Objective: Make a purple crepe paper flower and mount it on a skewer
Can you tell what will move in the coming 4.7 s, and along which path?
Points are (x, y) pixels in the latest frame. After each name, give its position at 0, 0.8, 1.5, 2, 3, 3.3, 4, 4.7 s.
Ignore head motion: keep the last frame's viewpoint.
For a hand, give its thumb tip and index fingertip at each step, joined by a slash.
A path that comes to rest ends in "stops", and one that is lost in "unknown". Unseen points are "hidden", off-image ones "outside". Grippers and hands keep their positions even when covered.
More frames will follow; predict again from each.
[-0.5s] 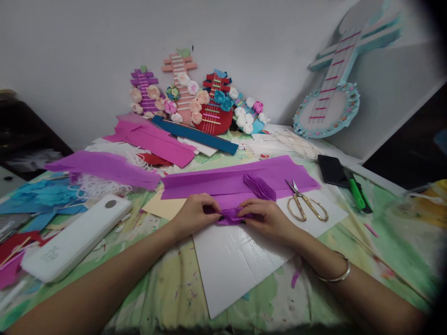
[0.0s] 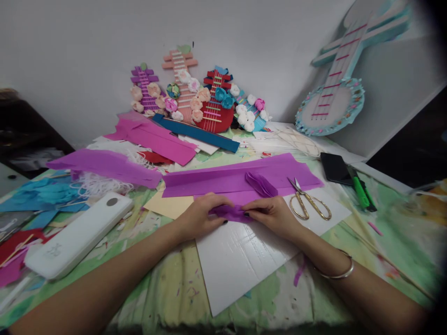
left hand: (225, 218)/(234, 210) (223, 213)/(225, 214) (226, 212)/(232, 209) (224, 217)/(225, 213) (220, 211)/(225, 211) (220, 210)/(227, 211) (228, 216)/(225, 217) (224, 208)/(225, 207)
right hand: (247, 213)/(239, 211) (247, 215)/(241, 213) (245, 211)/(235, 209) (247, 217)/(237, 217) (247, 212)/(238, 212) (240, 216)/(230, 213) (240, 217)/(236, 213) (245, 210)/(244, 212)

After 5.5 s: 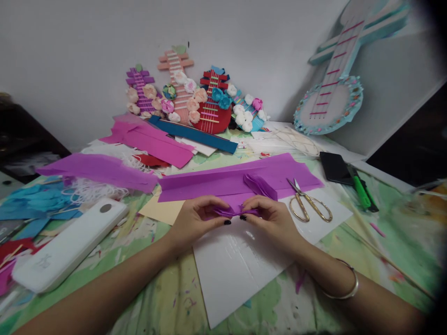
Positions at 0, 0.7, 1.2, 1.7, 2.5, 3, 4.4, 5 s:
left hand: (230, 222)/(228, 208) (228, 218)/(226, 222) (226, 216)/(224, 218) (225, 214)/(219, 207) (221, 218)/(224, 213) (221, 213)/(226, 204) (228, 219)/(232, 220) (225, 220)/(226, 224)
right hand: (244, 214)/(243, 213) (244, 216)/(238, 206) (249, 213)/(240, 207) (247, 210)/(242, 206) (241, 213)/(235, 207) (240, 213)/(235, 204) (240, 213)/(233, 212) (261, 193)/(258, 191)

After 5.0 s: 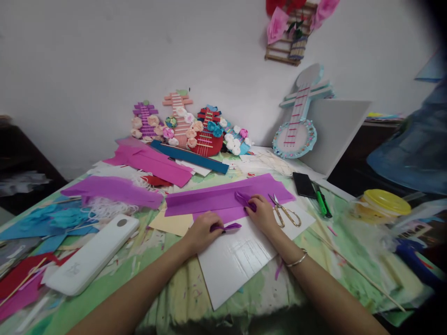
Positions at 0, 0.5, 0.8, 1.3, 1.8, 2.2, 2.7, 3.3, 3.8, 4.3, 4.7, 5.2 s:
folded purple crepe paper piece: (244, 200) (244, 199) (245, 200) (245, 200) (229, 221) hidden hidden hidden hidden hidden hidden hidden
left hand: (222, 228)/(223, 231) (222, 227)/(224, 230) (223, 228)/(224, 230) (223, 228)/(225, 230) (222, 225)/(223, 228) (223, 228)/(228, 224) (225, 232)/(226, 213) (221, 224)/(227, 217) (218, 227)/(220, 226) (220, 231)/(219, 229) (220, 229)/(222, 226) (221, 229)/(223, 228)
right hand: (249, 207)/(246, 205) (253, 202)/(250, 205) (254, 202)/(250, 204) (255, 206)/(250, 206) (235, 220)/(231, 224) (230, 234)/(224, 224) (233, 226)/(227, 225) (235, 222)/(229, 212) (233, 224)/(225, 220) (231, 227)/(223, 223) (231, 227)/(224, 222) (232, 228)/(224, 219)

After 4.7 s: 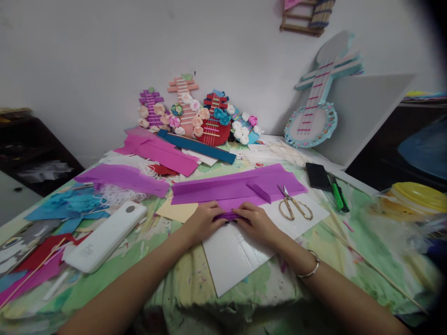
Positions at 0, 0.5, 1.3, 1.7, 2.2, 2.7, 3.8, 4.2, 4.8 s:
pleated purple crepe paper bundle: (229, 216) (231, 217) (236, 226) (234, 220) (231, 216) stops
folded purple crepe paper piece: (260, 192) (260, 192) (254, 194) (237, 212) hidden hidden hidden hidden hidden
right hand: (236, 218)/(229, 212) (238, 218)/(230, 210) (263, 196)/(259, 196) (240, 217)/(234, 217) (236, 223)/(232, 220) (241, 219)/(234, 219) (237, 218)/(233, 219) (237, 217)/(232, 218) (241, 215)/(236, 216)

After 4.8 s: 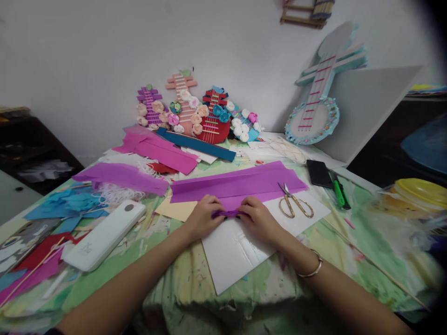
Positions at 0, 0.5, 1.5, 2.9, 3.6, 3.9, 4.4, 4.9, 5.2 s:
pleated purple crepe paper bundle: (230, 213) (229, 203) (232, 210) (232, 212) (232, 213) (233, 212) (232, 212) (231, 210) (230, 214)
left hand: (223, 215)/(226, 213) (222, 204)/(226, 197) (221, 212)/(227, 204) (219, 215)/(226, 208) (219, 216)/(226, 209) (224, 215)/(231, 208) (226, 214)/(232, 209) (227, 213)/(232, 210) (227, 215)/(230, 215)
right hand: (240, 213)/(235, 214) (239, 208)/(234, 211) (242, 214)/(234, 210) (247, 215)/(244, 217) (249, 215)/(246, 217) (247, 212)/(243, 209) (237, 213)/(229, 209) (239, 211)/(229, 204) (237, 214)/(230, 213)

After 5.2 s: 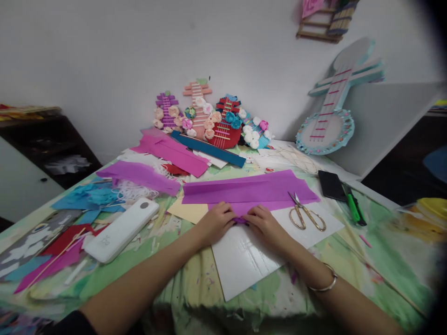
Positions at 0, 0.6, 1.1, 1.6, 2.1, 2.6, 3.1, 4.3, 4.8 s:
pleated purple crepe paper bundle: (240, 220) (245, 218) (228, 210) (231, 209) (232, 208) (229, 207) (239, 204) (241, 198) (249, 206)
white string: hidden hidden hidden hidden hidden hidden hidden (186, 172) (217, 200)
left hand: (236, 220)/(239, 221) (232, 218)/(240, 216) (226, 211)/(232, 195) (230, 211)/(229, 201) (226, 208)/(229, 201) (223, 206)/(228, 198) (214, 202)/(216, 190) (196, 173)/(197, 177) (244, 201)/(243, 200)
right hand: (247, 220)/(240, 218) (249, 208)/(247, 211) (235, 206)/(236, 211) (239, 211)/(232, 210) (241, 207)/(234, 204) (239, 210)/(232, 209) (243, 205)/(238, 203) (244, 203)/(242, 195) (249, 202)/(246, 207)

